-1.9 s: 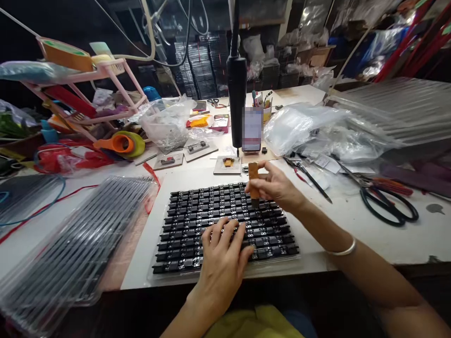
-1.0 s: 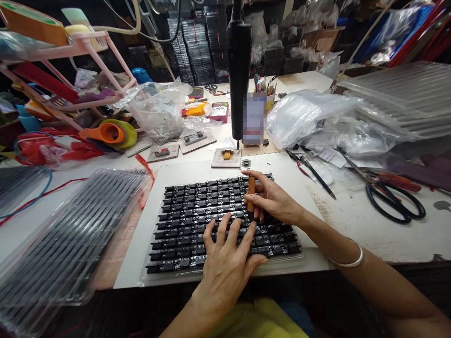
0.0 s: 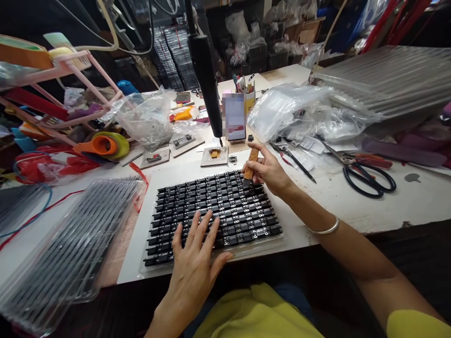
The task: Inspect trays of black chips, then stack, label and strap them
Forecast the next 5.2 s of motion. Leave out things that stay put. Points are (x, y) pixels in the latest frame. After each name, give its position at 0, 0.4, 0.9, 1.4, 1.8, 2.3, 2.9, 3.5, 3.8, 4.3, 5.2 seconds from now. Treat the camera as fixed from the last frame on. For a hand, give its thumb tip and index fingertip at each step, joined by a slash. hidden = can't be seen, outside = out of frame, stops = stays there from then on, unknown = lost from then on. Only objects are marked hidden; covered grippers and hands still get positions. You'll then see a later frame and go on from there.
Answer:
orange-handled scraper tool: (250, 167) (255, 160) (259, 159) (258, 162) (257, 165) (257, 163) (258, 164) (263, 156) (261, 157) hidden hidden
left hand: (224, 246)/(219, 219) (178, 256)/(159, 228) (178, 251)/(163, 225) (210, 272)/(209, 255) (186, 278)/(187, 261) (166, 275)/(142, 249) (153, 265)/(144, 234) (167, 203)/(163, 186) (152, 198)/(155, 185) (132, 192)/(148, 188) (124, 193)/(139, 185)
right hand: (245, 162)/(247, 145) (251, 158)/(252, 144) (254, 156)/(256, 144) (253, 158)/(255, 146) (251, 160)/(254, 149) (251, 163)/(255, 150) (250, 161)/(255, 149) (255, 153)/(262, 142) (253, 153)/(261, 142) (258, 164)/(257, 163) (254, 157)/(255, 158)

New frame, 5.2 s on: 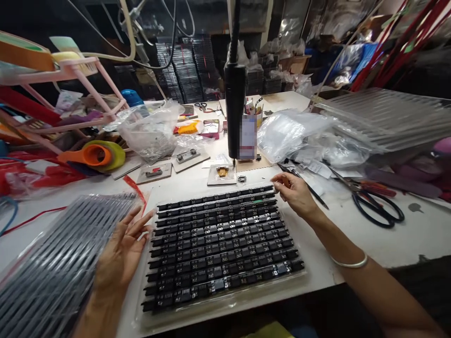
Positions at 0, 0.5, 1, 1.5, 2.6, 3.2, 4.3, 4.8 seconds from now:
right hand: (273, 182)/(272, 182) (272, 184)/(271, 186) (272, 188)/(268, 190) (277, 180)/(273, 175) (284, 171)/(277, 175) (315, 220)/(311, 210) (316, 223)/(319, 210) (315, 224)/(316, 210)

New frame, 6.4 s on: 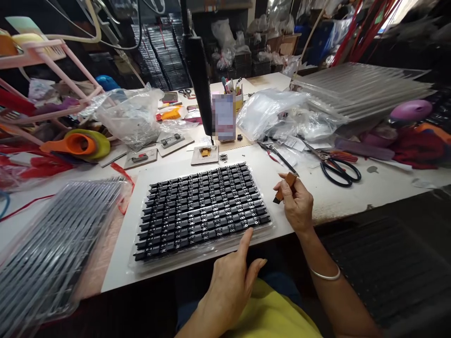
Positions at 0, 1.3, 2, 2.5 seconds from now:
clear ribbed plastic tray lid: hidden (35, 262) (140, 209) (196, 219)
left hand: (258, 258)/(249, 229) outside (59, 285)/(61, 262) (126, 236)/(132, 223)
right hand: (283, 183)/(279, 176) (282, 185)/(286, 170) (264, 187)/(248, 173) (260, 184)/(263, 178)

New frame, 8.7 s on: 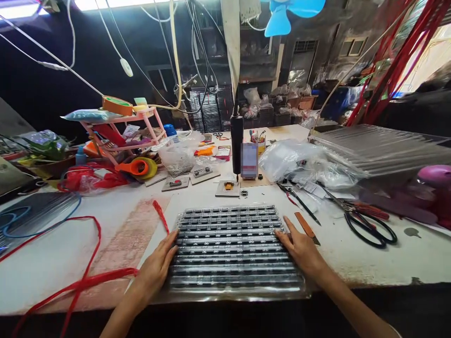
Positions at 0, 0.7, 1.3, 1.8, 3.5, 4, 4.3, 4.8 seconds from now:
tray of black chips with white markings: (231, 250) (222, 242) stops
clear ribbed plastic tray lid: (231, 247) (228, 244) (238, 263) (216, 218) (226, 196) (258, 189) (275, 185) (298, 180)
red plastic strap: (88, 280) (49, 297) (61, 303) stops
left hand: (175, 244)/(178, 229) (122, 262)/(122, 247) unknown
right hand: (277, 230)/(280, 218) (277, 224)/(272, 212) (289, 235)/(275, 219) (284, 211)/(279, 208) (302, 216)/(295, 205) unknown

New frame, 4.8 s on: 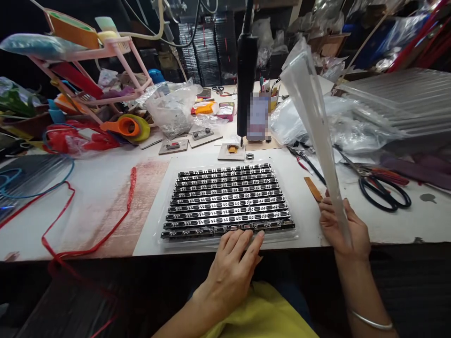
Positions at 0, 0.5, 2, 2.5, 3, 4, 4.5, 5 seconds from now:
clear ribbed plastic tray lid: (316, 141) (306, 151) hidden hidden hidden (378, 194) (239, 212) (225, 202)
left hand: (255, 254)/(264, 234) (269, 252)/(281, 236) (257, 253)/(267, 245) (163, 225)/(160, 206) (161, 222)/(159, 206) (159, 224)/(158, 209) (110, 235)/(148, 209) (154, 223)/(158, 205)

